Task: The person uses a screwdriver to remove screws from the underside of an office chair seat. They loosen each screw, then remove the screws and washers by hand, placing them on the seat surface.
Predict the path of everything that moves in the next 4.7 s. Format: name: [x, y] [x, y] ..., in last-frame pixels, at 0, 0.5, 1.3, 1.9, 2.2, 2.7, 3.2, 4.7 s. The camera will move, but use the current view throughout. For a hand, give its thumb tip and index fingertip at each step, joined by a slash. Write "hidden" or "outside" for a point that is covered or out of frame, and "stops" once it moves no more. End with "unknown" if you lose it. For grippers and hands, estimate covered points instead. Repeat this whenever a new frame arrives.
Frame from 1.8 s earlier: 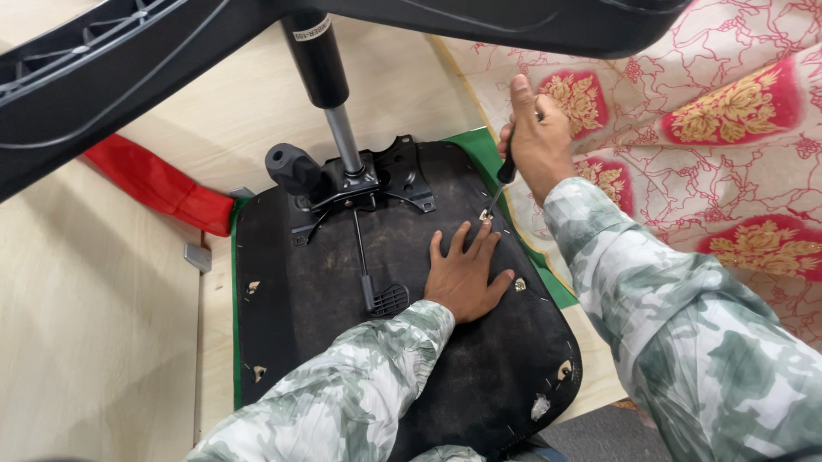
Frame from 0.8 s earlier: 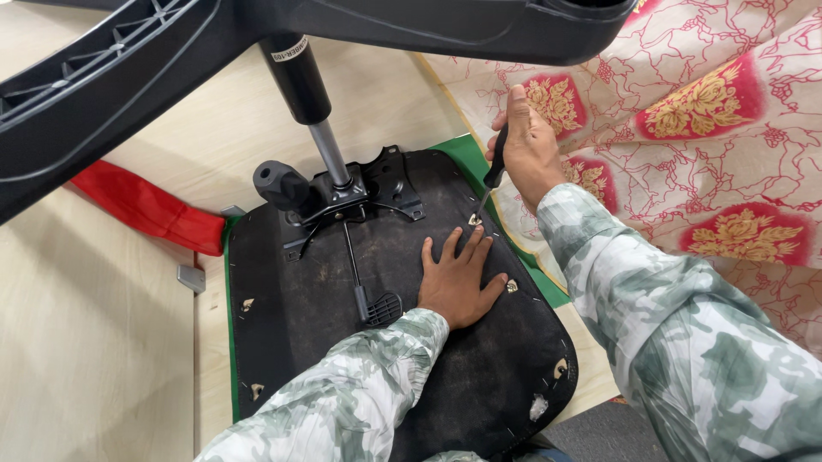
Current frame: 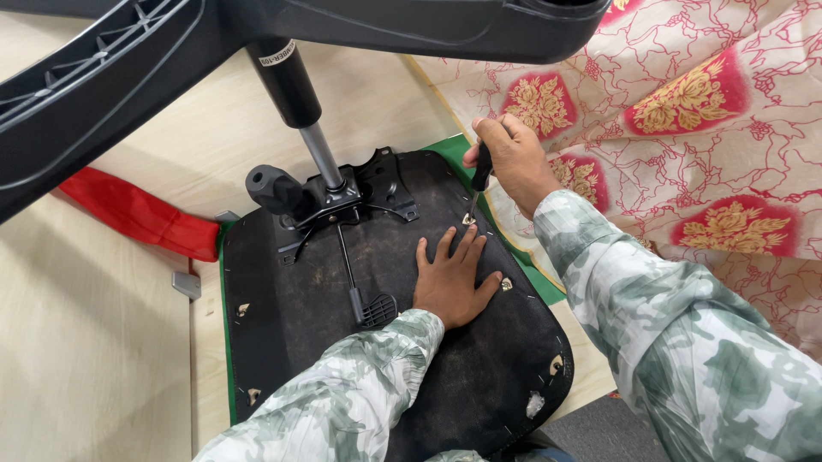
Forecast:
right hand: [480, 121]/[477, 137] [480, 118]/[476, 139] [478, 119]/[463, 132] [458, 109]/[458, 142] [477, 105]/[457, 122] [453, 119]/[447, 128] [459, 101]/[456, 119] [459, 123]/[477, 141]

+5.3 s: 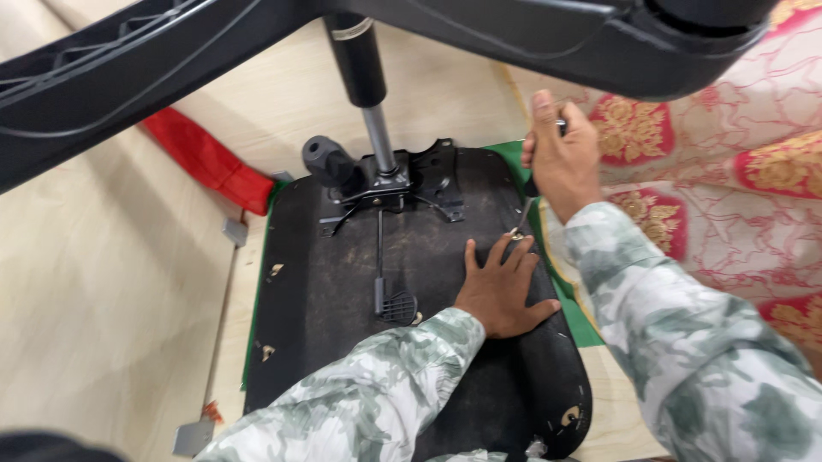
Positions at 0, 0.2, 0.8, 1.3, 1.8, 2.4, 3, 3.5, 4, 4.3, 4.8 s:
right hand: [546, 96]/[536, 129] [544, 110]/[529, 121] [533, 116]/[519, 132] [555, 109]/[536, 128] [548, 118]/[539, 134] [547, 114]/[528, 134] [525, 120]/[521, 148] [552, 113]/[537, 132] [539, 117]/[532, 131] [540, 105]/[534, 132] [516, 136]/[534, 139]

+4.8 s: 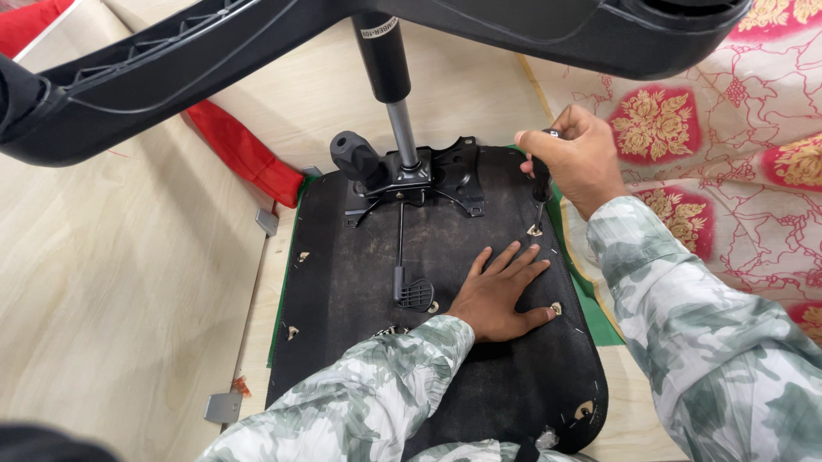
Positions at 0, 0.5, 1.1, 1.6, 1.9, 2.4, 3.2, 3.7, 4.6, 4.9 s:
black-handled screwdriver: [541, 185] [550, 186] [529, 186] [544, 186] [550, 188] [601, 252] [505, 290] [509, 285] [521, 272] [447, 255]
chair base with gas cylinder, mounting plate and lever: [392, 87] [392, 87] [392, 87] [392, 87] [392, 87] [392, 87] [400, 85] [411, 91] [391, 94] [394, 92]
left hand: [554, 315]/[543, 261] [550, 316]/[540, 266] [542, 315]/[537, 265] [537, 315]/[533, 268] [535, 314]/[533, 268] [491, 288]/[499, 275] [413, 270]/[409, 274] [399, 281]/[401, 283] [397, 346]/[371, 285] [385, 351]/[382, 289]
right hand: [527, 134]/[545, 137] [550, 104]/[544, 149] [524, 129]/[524, 147] [553, 107]/[544, 138] [567, 120]/[568, 134] [669, 211]/[647, 222] [529, 249]/[529, 256] [535, 243]/[534, 251] [490, 215]/[502, 219] [411, 240]/[429, 242]

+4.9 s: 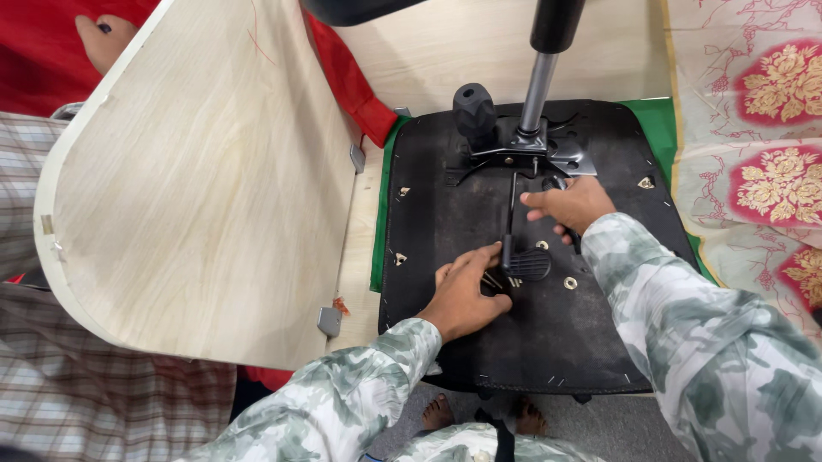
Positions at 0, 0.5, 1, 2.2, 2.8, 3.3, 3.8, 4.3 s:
black-handled screwdriver: [565, 218] [623, 179] [613, 163] [590, 158] [555, 174] [550, 162] [596, 181] [633, 216]
chair base with gas cylinder, mounting plate and lever: [551, 38] [555, 35] [557, 43] [561, 38] [537, 54] [536, 46] [536, 39] [533, 37]
left hand: [504, 305]/[495, 245] [564, 310]/[537, 249] [499, 298]/[488, 260] [481, 285]/[472, 255] [482, 299]/[461, 265] [520, 300]/[485, 275] [535, 288]/[491, 256] [551, 272]/[505, 240]
right hand: [528, 199]/[544, 204] [596, 189]/[614, 197] [598, 180]/[610, 148] [553, 183]/[590, 130] [531, 205]/[546, 156] [534, 192]/[541, 156] [562, 204]/[600, 176] [600, 228]/[636, 207]

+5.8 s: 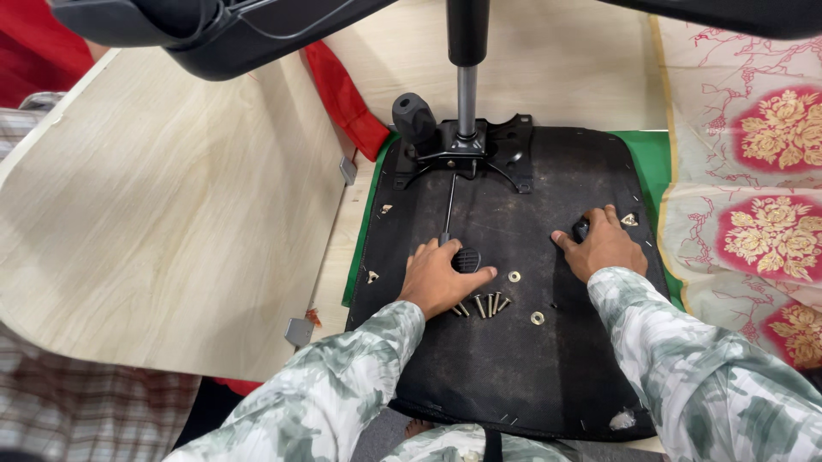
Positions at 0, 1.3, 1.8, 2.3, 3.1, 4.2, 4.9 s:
black-handled screwdriver: [582, 230] hidden hidden [582, 202] [624, 304] [629, 316] [616, 314]
chair base with gas cylinder, mounting plate and lever: [467, 50] [512, 52] [487, 44] [487, 66] stops
metal screw: hidden hidden hidden hidden [574, 248] [578, 265] [566, 276]
left hand: [494, 275]/[458, 248] [465, 295]/[468, 253] [461, 286]/[463, 247] [469, 285]/[466, 262] [479, 304]/[446, 260] [546, 269]/[541, 260] [570, 285]/[564, 267]
right hand: [556, 237]/[590, 218] [484, 112]/[498, 103] [501, 85]/[511, 82] [567, 213]/[576, 216] [576, 239]/[578, 241] [583, 256]/[583, 261] [571, 266]/[572, 272]

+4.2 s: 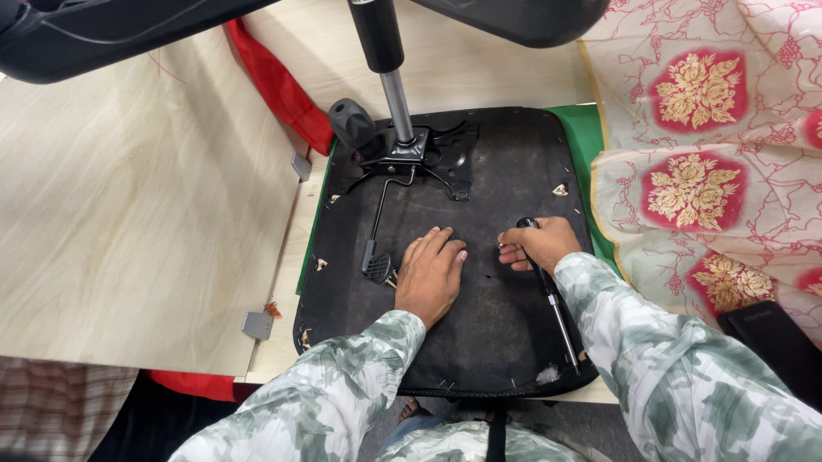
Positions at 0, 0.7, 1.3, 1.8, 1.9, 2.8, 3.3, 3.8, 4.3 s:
black-handled screwdriver: [548, 290] [536, 290] [538, 317] [535, 315] [537, 317] [531, 313] [532, 312] [529, 312] [543, 306]
metal screw: [501, 245] [490, 256] [490, 254] [489, 253] [489, 254] [486, 252] [487, 246] [486, 247] [485, 239]
left hand: [463, 253]/[462, 244] [486, 267]/[481, 249] [484, 257]/[485, 253] [484, 256]/[485, 254] [484, 256]/[485, 254] [484, 254]/[484, 252] [478, 248]/[477, 246] [484, 252]/[482, 249] [481, 242]/[481, 243]
right hand: [504, 236]/[507, 240] [492, 247]/[497, 252] [496, 250]/[501, 256] [495, 250]/[498, 256] [495, 250]/[498, 256] [493, 248]/[496, 253] [495, 247]/[496, 253] [490, 244]/[493, 249] [523, 226]/[525, 237]

